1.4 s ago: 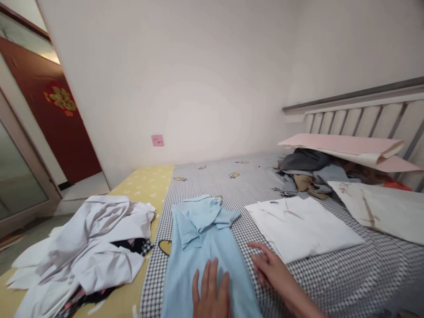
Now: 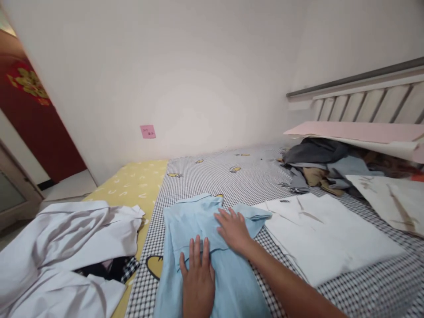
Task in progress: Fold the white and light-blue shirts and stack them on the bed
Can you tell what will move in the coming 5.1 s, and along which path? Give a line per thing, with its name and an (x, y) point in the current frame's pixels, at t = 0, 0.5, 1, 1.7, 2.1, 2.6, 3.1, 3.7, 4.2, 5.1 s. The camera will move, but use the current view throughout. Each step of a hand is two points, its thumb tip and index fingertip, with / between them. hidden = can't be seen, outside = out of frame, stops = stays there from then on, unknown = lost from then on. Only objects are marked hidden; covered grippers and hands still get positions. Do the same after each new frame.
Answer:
light-blue shirt: (207, 252) (206, 247) (207, 251) (203, 257) (206, 256) (203, 254) outside outside outside (210, 280)
left hand: (203, 263)/(208, 241) (204, 263)/(210, 243) (205, 264)/(209, 243) (209, 263)/(211, 254) (210, 263)/(212, 255) (207, 264)/(210, 255) outside outside outside (175, 290)/(176, 290)
right hand: (219, 229)/(214, 218) (239, 222)/(231, 210) (252, 185)/(254, 191) (198, 202)/(198, 206) (218, 208)/(214, 197) (183, 239)/(182, 225) outside/(260, 306) outside outside unknown

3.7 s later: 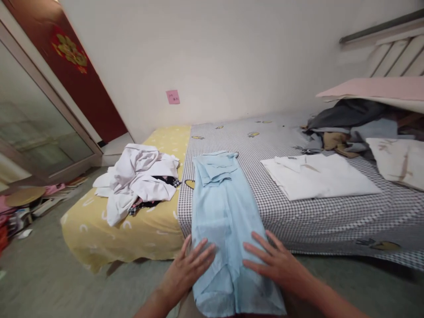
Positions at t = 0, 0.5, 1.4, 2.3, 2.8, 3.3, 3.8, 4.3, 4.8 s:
light-blue shirt: (227, 216) (222, 197) (223, 189) (222, 190) (220, 189) (219, 187) (220, 186) (218, 187) (223, 186)
left hand: (206, 266)/(216, 256) (204, 211)/(206, 212) (203, 189)/(203, 192) (198, 187)/(196, 184) (214, 194)/(215, 184) (213, 194)/(211, 184) (207, 203)/(211, 195) stops
right hand: (263, 259)/(247, 260) (243, 205)/(241, 208) unknown

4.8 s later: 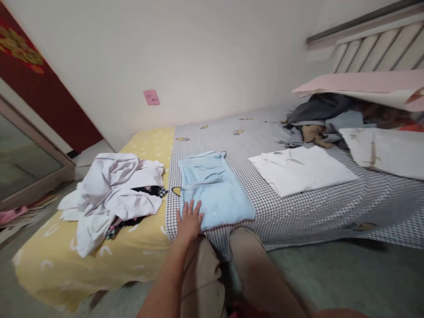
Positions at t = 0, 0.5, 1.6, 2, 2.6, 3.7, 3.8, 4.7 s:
light-blue shirt: (213, 191) (213, 192) (211, 195) (212, 196) (206, 196) (207, 189) (206, 187) (208, 194)
left hand: (200, 214)/(199, 203) (200, 216)/(199, 204) (190, 224)/(194, 210) (186, 218)/(190, 209) (180, 201)/(185, 201) (176, 177)/(170, 174) (173, 173)/(168, 167) (200, 185)/(197, 178)

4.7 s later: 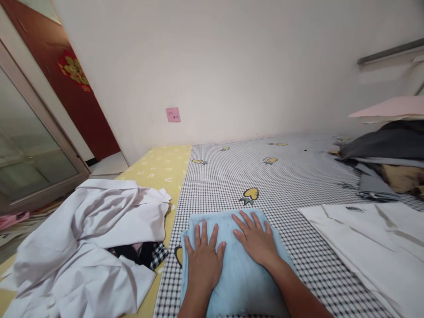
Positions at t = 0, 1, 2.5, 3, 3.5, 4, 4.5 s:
light-blue shirt: (233, 263) (235, 253) (215, 235) (250, 265) (259, 269) (256, 267) (261, 305)
left hand: (222, 243)/(216, 225) (182, 267)/(185, 249) unknown
right hand: (236, 229)/(235, 216) (274, 238)/(270, 223) (228, 228)/(223, 215) (267, 280)/(256, 257) (358, 312)/(321, 292) (307, 284)/(316, 262) (329, 293)/(315, 254)

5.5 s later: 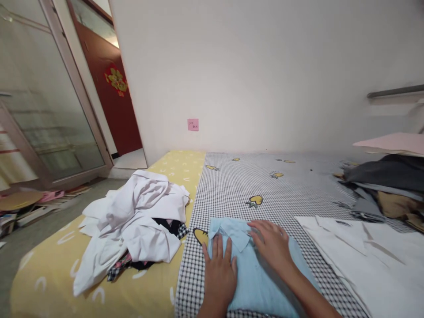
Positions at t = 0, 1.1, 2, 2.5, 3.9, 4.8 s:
left hand: (232, 256)/(231, 239) (237, 260)/(231, 243) (227, 254)/(229, 238) (226, 252)/(228, 238) (205, 233)/(204, 225) (210, 257)/(206, 266)
right hand: (252, 231)/(247, 224) (214, 220)/(216, 224) (305, 241)/(295, 234) (270, 251)/(265, 236) (294, 239)/(286, 227) outside

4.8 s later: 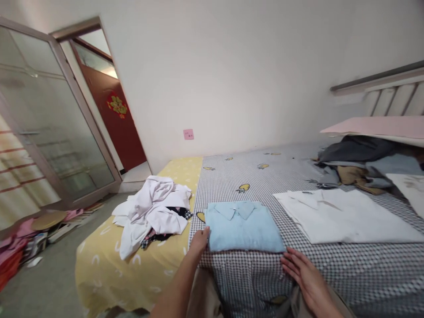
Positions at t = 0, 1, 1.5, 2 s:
light-blue shirt: (242, 227) (245, 229) (240, 227) (250, 212)
left hand: (211, 228)/(209, 235) (215, 227)/(213, 225) (217, 222)/(216, 222) (232, 205)/(226, 203)
right hand: (291, 255)/(290, 251) (266, 225)/(269, 228) (264, 213)/(261, 215) (271, 206)/(267, 202)

